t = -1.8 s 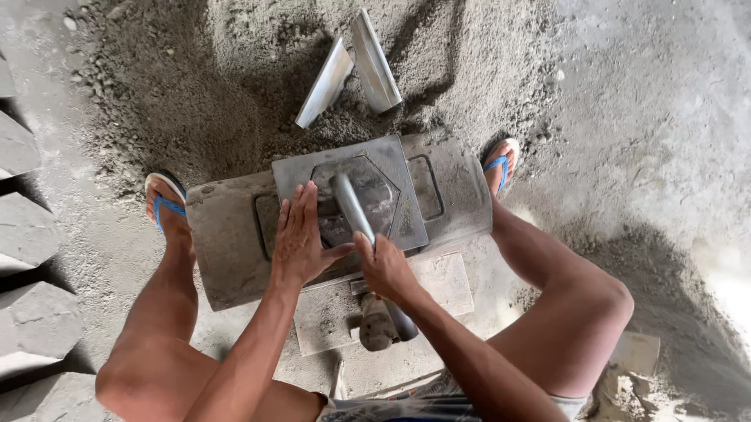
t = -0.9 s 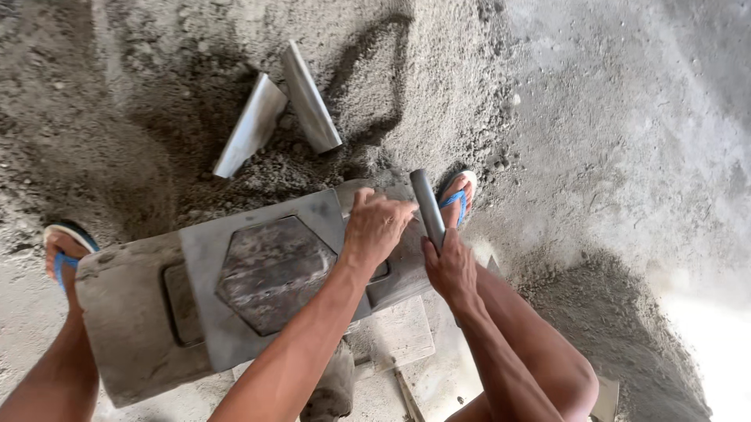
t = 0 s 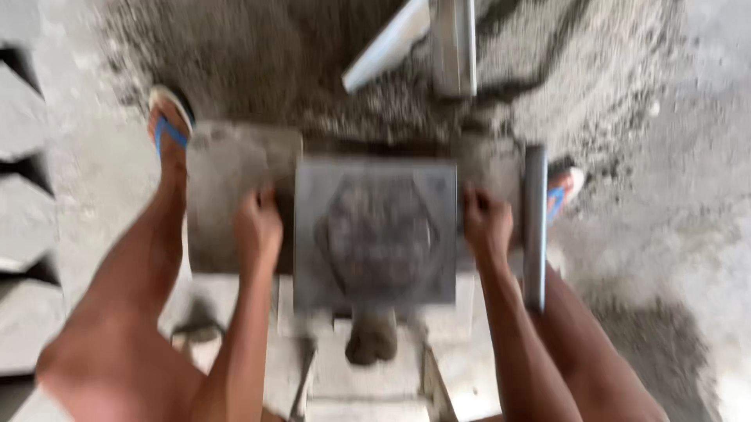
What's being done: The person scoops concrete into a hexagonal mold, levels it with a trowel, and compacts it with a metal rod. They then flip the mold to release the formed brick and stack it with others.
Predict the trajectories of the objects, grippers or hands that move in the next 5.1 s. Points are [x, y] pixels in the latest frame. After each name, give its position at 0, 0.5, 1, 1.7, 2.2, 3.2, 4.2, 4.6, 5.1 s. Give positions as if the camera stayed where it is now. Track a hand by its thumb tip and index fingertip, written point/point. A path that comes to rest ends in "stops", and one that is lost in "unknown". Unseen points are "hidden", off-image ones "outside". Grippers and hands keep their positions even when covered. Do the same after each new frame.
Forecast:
square steel mold with hexagonal cavity: [375, 234] [382, 242] [380, 330] [368, 326] [368, 326] [368, 326] [368, 326] [368, 326] hidden
dark metal hexagonal press lid: [375, 237] [381, 243] [384, 357] [378, 379] [377, 382] [210, 222] [205, 214] [205, 214] hidden
fresh hexagonal concrete brick: hidden hidden hidden hidden hidden [358, 360] [377, 362] [337, 329] hidden
left hand: [267, 182]/[272, 193] [277, 191]/[280, 210] [301, 302]/[305, 319] [348, 385]/[347, 340] outside/[380, 375] [227, 236]/[193, 228] [287, 323]/[340, 317] [185, 301]/[249, 256] unknown
right hand: [471, 185]/[466, 190] [470, 203]/[468, 203] [466, 308]/[460, 305] [433, 401]/[441, 373] [388, 417]/[394, 380] [224, 216]/[197, 213] [456, 335]/[420, 314] [439, 276]/[390, 271] unknown

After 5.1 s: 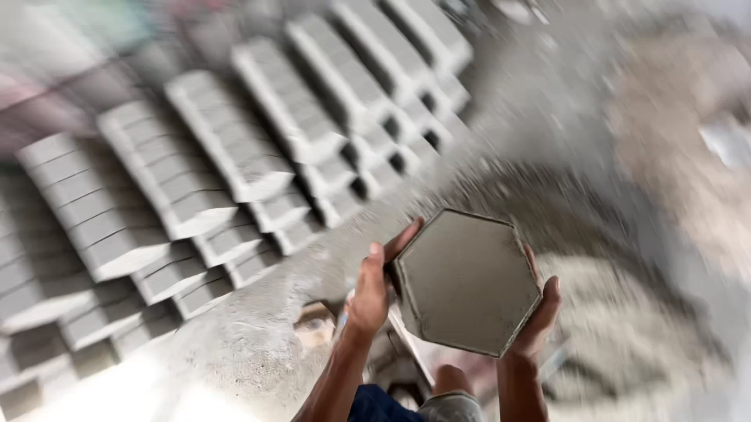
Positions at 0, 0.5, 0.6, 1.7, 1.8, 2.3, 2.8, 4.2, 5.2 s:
fresh hexagonal concrete brick: [466, 282] [50, 333] outside outside outside outside outside outside outside
left hand: [382, 259]/[422, 242] outside outside outside outside outside outside outside outside
right hand: [558, 297]/[525, 262] [125, 242]/[104, 240] [37, 272]/[20, 281] outside outside outside outside outside outside

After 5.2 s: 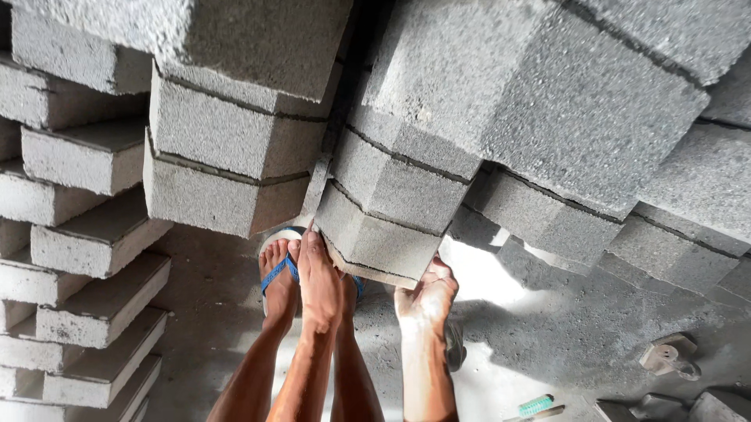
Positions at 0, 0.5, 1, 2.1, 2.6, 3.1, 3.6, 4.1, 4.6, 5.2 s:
black hexagonal base plate: [370, 273] [372, 273] [364, 280] outside outside outside outside outside outside outside
left hand: [304, 266]/[300, 242] [304, 263]/[303, 239] [308, 295]/[304, 265] outside outside outside outside outside outside outside
right hand: [436, 262]/[429, 250] [435, 260]/[425, 252] [432, 296]/[420, 284] outside outside outside outside outside outside outside

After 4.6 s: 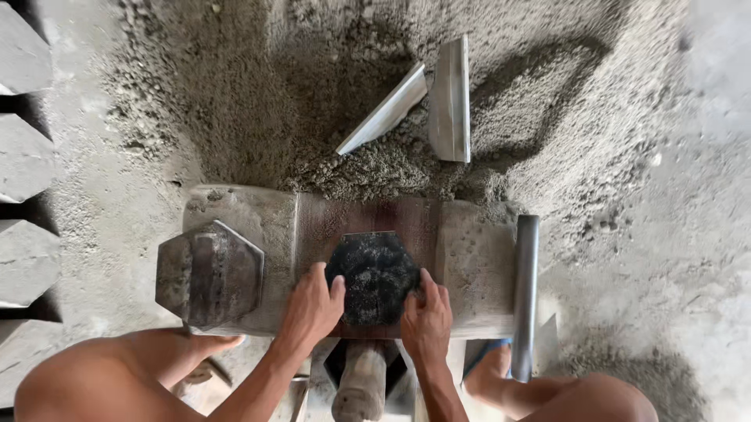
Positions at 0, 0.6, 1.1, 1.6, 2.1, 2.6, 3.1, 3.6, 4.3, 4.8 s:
square steel mold with hexagonal cavity: [364, 377] [364, 377] [371, 350] outside [377, 268] [375, 260] hidden hidden [379, 259] [379, 259]
black hexagonal base plate: [372, 279] [379, 263] stops
metal scraper blade: [383, 111] [383, 111] [383, 111] [383, 111] [383, 111] [383, 111] outside outside [348, 77] [331, 71]
metal scraper blade: [451, 100] [451, 100] [451, 100] [451, 100] [451, 100] [451, 100] outside outside [463, 99] [493, 99]
left hand: [341, 282]/[324, 269] [324, 382]/[333, 358] [297, 329]/[290, 330] [262, 395]/[260, 412] [268, 264]/[264, 246] [269, 215]/[267, 199] outside outside [345, 106]/[348, 112] [330, 133]/[324, 107]
right hand: [416, 302]/[426, 278] [441, 381]/[436, 374] [447, 347]/[450, 344] [497, 405]/[479, 419] [482, 264]/[476, 277] [488, 237]/[490, 238] outside outside [456, 127]/[464, 123] [478, 144]/[484, 135]

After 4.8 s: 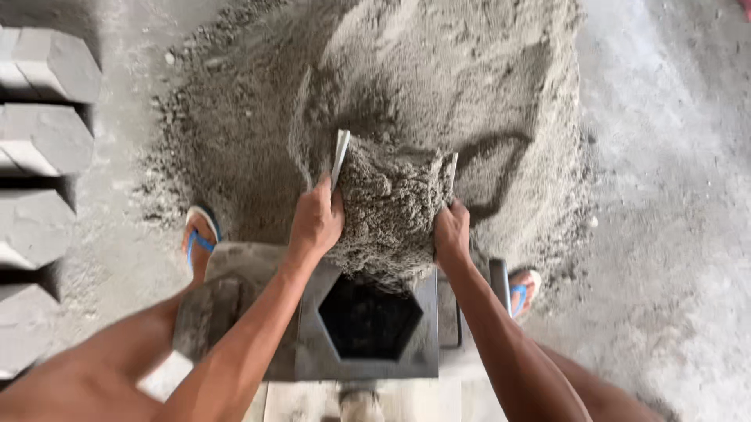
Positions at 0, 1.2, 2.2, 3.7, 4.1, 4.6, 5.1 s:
metal rod: [501, 293] [501, 293] [501, 293] [501, 293] [501, 293] [513, 327] [503, 327]
metal scraper blade: [339, 164] [357, 278] [414, 184] [396, 194] stops
metal scraper blade: [452, 184] [402, 291] [471, 214] [443, 198] stops
wooden hexagonal tamper: hidden hidden hidden outside outside [345, 350] [423, 314]
left hand: [337, 205]/[331, 188] [357, 336]/[350, 314] [392, 199]/[396, 192] outside outside [392, 344]/[371, 292] [440, 341]/[422, 299]
right hand: [445, 216]/[449, 210] [408, 352]/[411, 310] [466, 220]/[473, 225] outside outside [489, 305]/[501, 293] [506, 314]/[516, 314]

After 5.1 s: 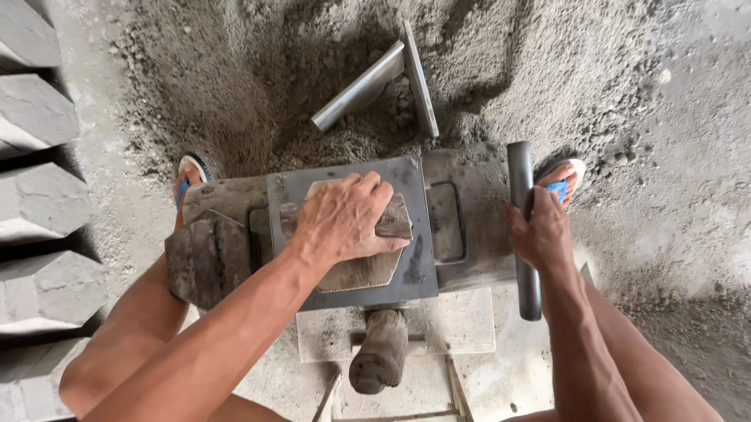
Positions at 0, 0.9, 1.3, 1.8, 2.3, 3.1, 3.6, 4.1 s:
metal rod: [524, 231] [358, 324] [370, 296] [440, 304] [422, 275] stops
wooden hexagonal tamper: [358, 232] [321, 262] [309, 255] [333, 251] [333, 251] outside outside hidden
left hand: [403, 259]/[377, 214] [321, 270]/[304, 237] [312, 272]/[300, 239] [368, 280]/[349, 218] [365, 271]/[347, 221] [163, 414]/[128, 399] [87, 374]/[89, 371] [313, 276]/[267, 245]
right hand: [509, 216]/[525, 214] [324, 301]/[331, 315] [352, 278]/[357, 301] [459, 320]/[446, 329] [433, 292]/[462, 264] outside/[104, 402] outside [347, 229]/[380, 187]

